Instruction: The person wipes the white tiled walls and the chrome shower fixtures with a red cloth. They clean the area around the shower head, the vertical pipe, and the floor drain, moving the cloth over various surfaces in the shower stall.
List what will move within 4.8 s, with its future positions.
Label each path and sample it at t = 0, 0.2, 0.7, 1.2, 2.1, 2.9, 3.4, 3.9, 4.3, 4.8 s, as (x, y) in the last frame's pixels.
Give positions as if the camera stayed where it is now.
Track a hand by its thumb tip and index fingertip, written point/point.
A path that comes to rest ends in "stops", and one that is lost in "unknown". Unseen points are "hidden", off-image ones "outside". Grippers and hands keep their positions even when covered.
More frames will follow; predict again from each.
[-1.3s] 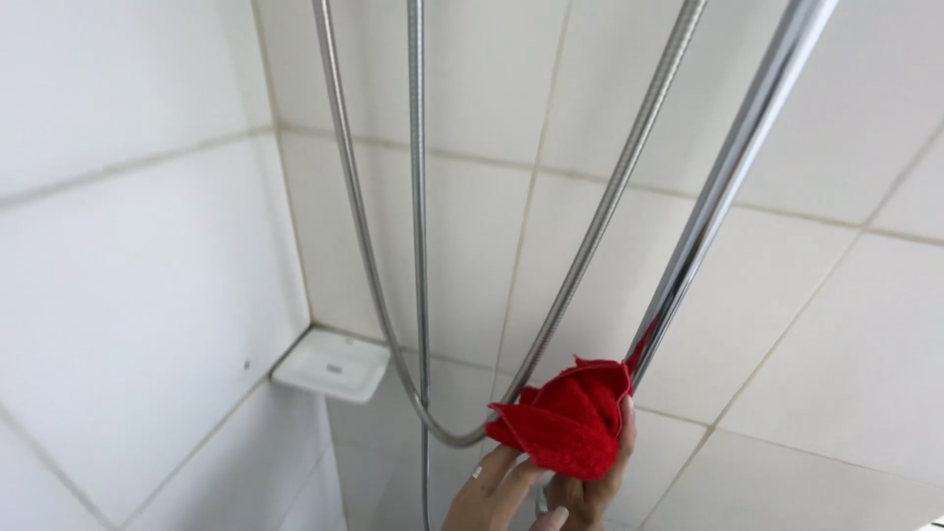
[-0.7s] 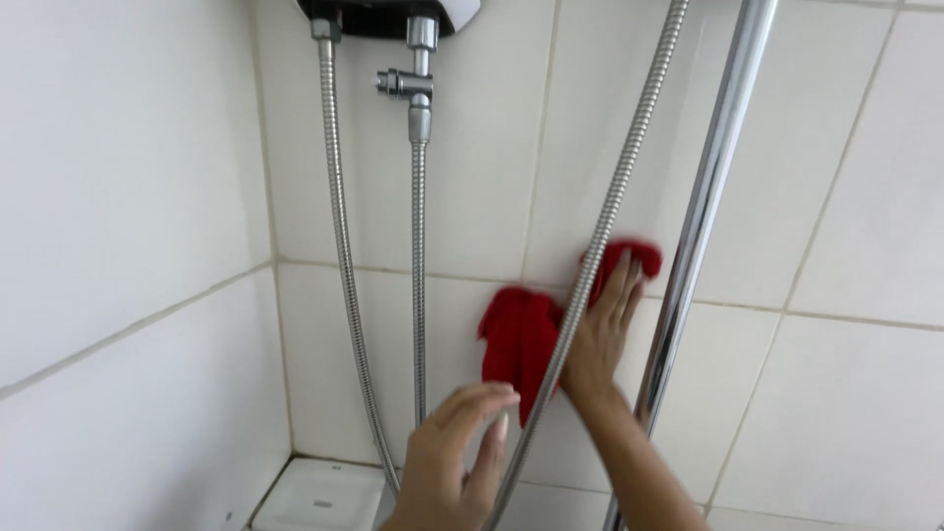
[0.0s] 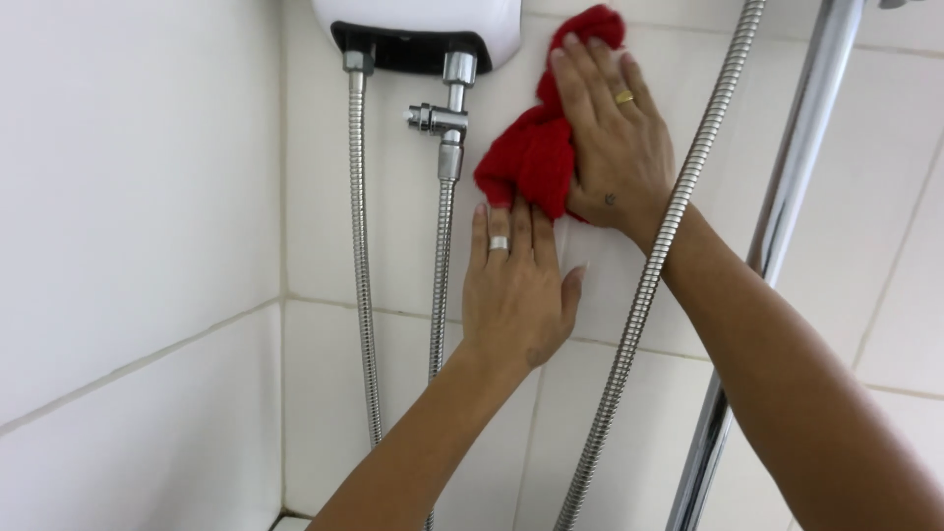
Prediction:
red cloth: (537, 150) (492, 190) (520, 139) (538, 64) (545, 292) (504, 404) (487, 305) (454, 249) (345, 192) (338, 427)
long looped metal shower hose: (370, 383) (370, 383) (370, 383) (370, 383) (370, 383) (370, 383) (370, 383) (392, 287) (393, 304) (373, 439)
metal water supply hose: (438, 324) (438, 324) (438, 324) (438, 324) (438, 324) (438, 324) (438, 324) (421, 297) (427, 304) (397, 439)
left hand: (577, 269)/(531, 208) (564, 298)/(523, 256) (541, 288)/(528, 235) (559, 195)/(529, 136) (549, 339)/(537, 257) (496, 401)/(508, 323) (454, 368)/(377, 285) (431, 271)/(431, 270) (436, 291)/(425, 278) (410, 403)/(400, 372)
right hand: (531, 158)/(568, 45) (498, 220)/(487, 121) (554, 148)/(571, 36) (543, 97)/outside (581, 398)/(563, 315) (489, 481)/(494, 420) (482, 309)/(496, 251) (439, 297)/(442, 210) (371, 250)/(394, 208) (430, 418)/(408, 390)

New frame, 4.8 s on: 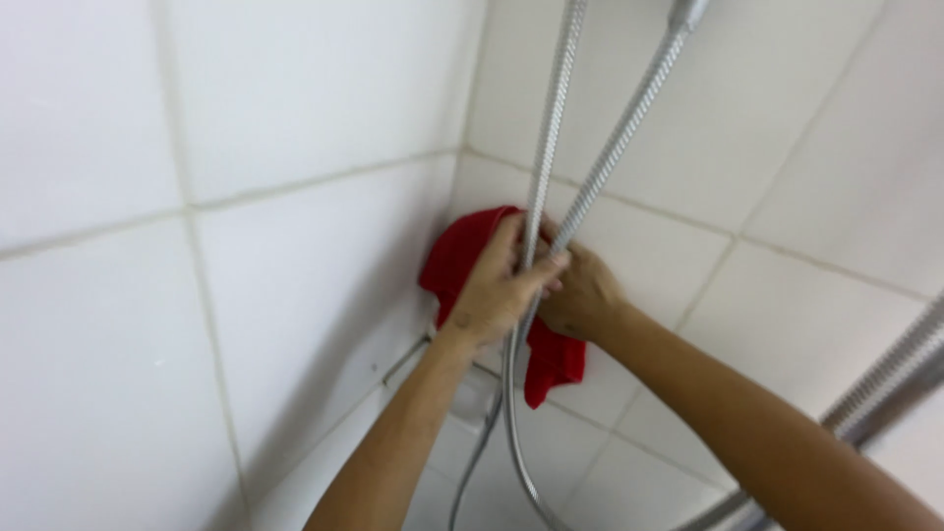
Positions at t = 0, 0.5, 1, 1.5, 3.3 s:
red cloth: (475, 265) (650, 214) (446, 374) (497, 269) hidden
long looped metal shower hose: (524, 280) (505, 345) (449, 447) (524, 526) outside
metal water supply hose: (540, 288) (517, 337) (468, 428) (541, 518) outside
left hand: (566, 257)/(555, 227) (531, 301)/(529, 279) (473, 432)/(476, 429) (544, 527)/(554, 529) outside
right hand: (562, 281)/(544, 250) (617, 227)/(660, 125) (490, 386)/(476, 353) (529, 253)/(542, 260) unknown

